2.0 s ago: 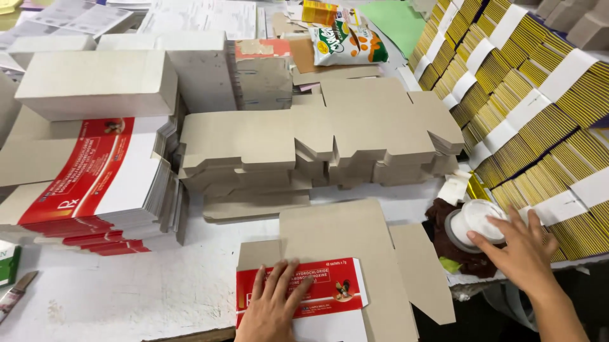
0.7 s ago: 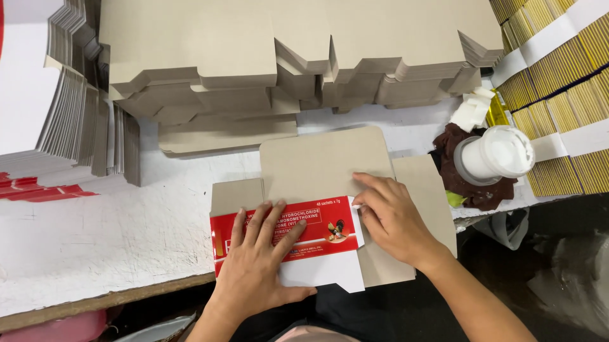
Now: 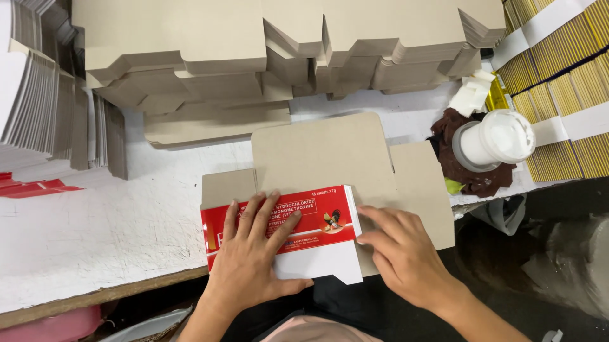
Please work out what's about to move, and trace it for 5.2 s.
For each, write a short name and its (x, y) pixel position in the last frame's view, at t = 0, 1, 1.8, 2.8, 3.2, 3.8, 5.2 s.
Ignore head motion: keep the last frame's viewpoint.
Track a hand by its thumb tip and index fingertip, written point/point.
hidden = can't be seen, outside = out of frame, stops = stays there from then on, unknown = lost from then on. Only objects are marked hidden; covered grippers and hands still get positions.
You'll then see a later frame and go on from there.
red and white printed carton blank: (314, 204) (316, 206) (316, 205) (305, 209) (304, 207) (299, 211) (304, 222)
red and white printed carton blank: (290, 17) (290, 17) (290, 17) (290, 17) (290, 17) (290, 17) outside
left hand: (312, 285)/(295, 213) (311, 286)/(294, 215) (313, 284)/(295, 212) (258, 255)/(239, 216) (255, 259)/(232, 215) (360, 250)/(350, 206) (358, 256)/(347, 211)
right hand: (377, 247)/(366, 236) (362, 200)/(351, 192) (393, 239)/(379, 235) (364, 214)/(375, 175) (364, 215)/(377, 175) (364, 213)/(373, 175) (243, 7)/outside

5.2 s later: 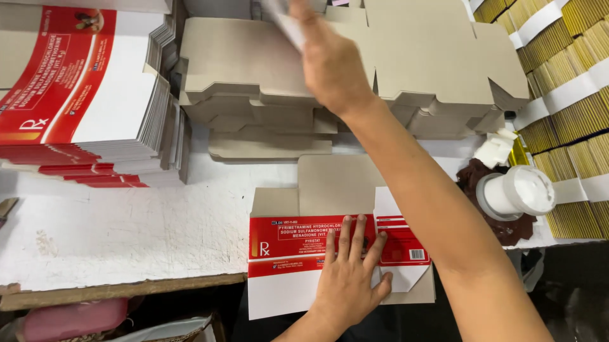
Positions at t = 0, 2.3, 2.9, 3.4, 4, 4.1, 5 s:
red and white printed carton blank: (357, 43) (339, 223) (345, 218) (344, 220) (342, 218) (340, 220) (346, 224)
left hand: (388, 275)/(380, 231) (265, 341)/(234, 286) (286, 279)/(264, 237) (286, 281)/(263, 240) (341, 290)/(332, 220) (342, 290)/(332, 220) (340, 294)/(335, 225)
right hand: (312, 50)/outside (397, 232)/(409, 193) (380, 243)/(415, 193) (379, 246)/(415, 194) (377, 245)/(412, 192) (378, 245)/(414, 192) (398, 229)/(383, 213)

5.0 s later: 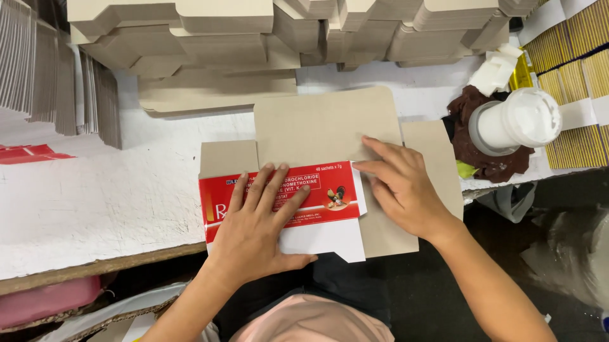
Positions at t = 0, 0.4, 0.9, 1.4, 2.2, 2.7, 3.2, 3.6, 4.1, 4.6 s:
red and white printed carton blank: (319, 182) (318, 182) (322, 175) (319, 180) (312, 181) (314, 180) (316, 187) (325, 206) (300, 232) (287, 233)
red and white printed carton blank: (233, 7) (233, 7) (233, 7) (233, 7) (233, 7) (233, 7) (233, 7) (233, 7) (233, 7) outside
left hand: (312, 260)/(303, 186) (313, 261)/(305, 186) (316, 256)/(303, 184) (315, 267)/(301, 186) (255, 228)/(238, 190) (259, 241)/(226, 190) (259, 236)/(223, 187) (327, 237)/(315, 189) (371, 242)/(361, 199) (366, 249)/(358, 204)
right hand: (376, 184)/(359, 167) (374, 179)/(358, 164) (407, 221)/(389, 203) (441, 171)/(483, 124) (371, 191)/(388, 150) (368, 191)/(388, 147) (367, 190)/(384, 148) (369, 194)/(384, 152) (328, 134)/(341, 54) (215, 17)/outside

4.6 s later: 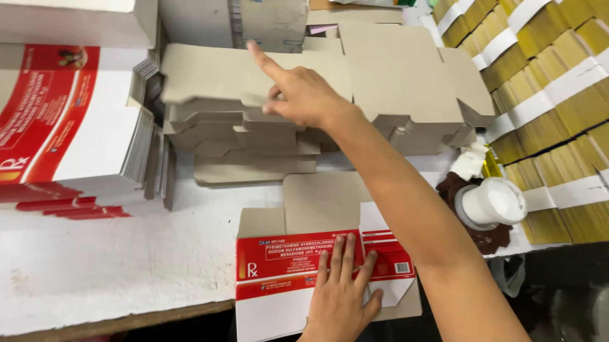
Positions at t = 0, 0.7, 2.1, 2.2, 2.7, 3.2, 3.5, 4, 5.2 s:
red and white printed carton blank: (325, 255) (327, 251) (267, 219) (267, 219) (267, 219) (267, 219) hidden hidden hidden
red and white printed carton blank: (328, 76) (389, 76) (333, 256) (335, 253) (349, 244) (286, 253) (346, 239) (345, 230) (343, 230)
left hand: (380, 292)/(371, 251) (379, 288)/(370, 248) outside/(357, 333) outside/(355, 318) (389, 316)/(388, 294) outside (289, 294)/(281, 262) (297, 302)/(279, 254) (357, 303)/(347, 227)
right hand: (269, 111)/(252, 41) (353, 122)/(359, 57) (378, 251)/(380, 212) (377, 249)/(389, 209) (393, 247)/(415, 212) (388, 242)/(409, 207) (393, 239)/(414, 204) (376, 251)/(413, 199) (376, 254)/(411, 201)

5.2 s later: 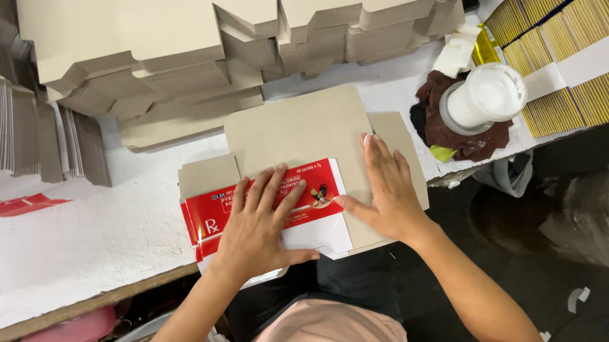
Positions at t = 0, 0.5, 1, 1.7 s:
right hand: (340, 202)/(373, 136) (358, 219)/(378, 153) (360, 183)/(337, 171) (386, 226)/(359, 217)

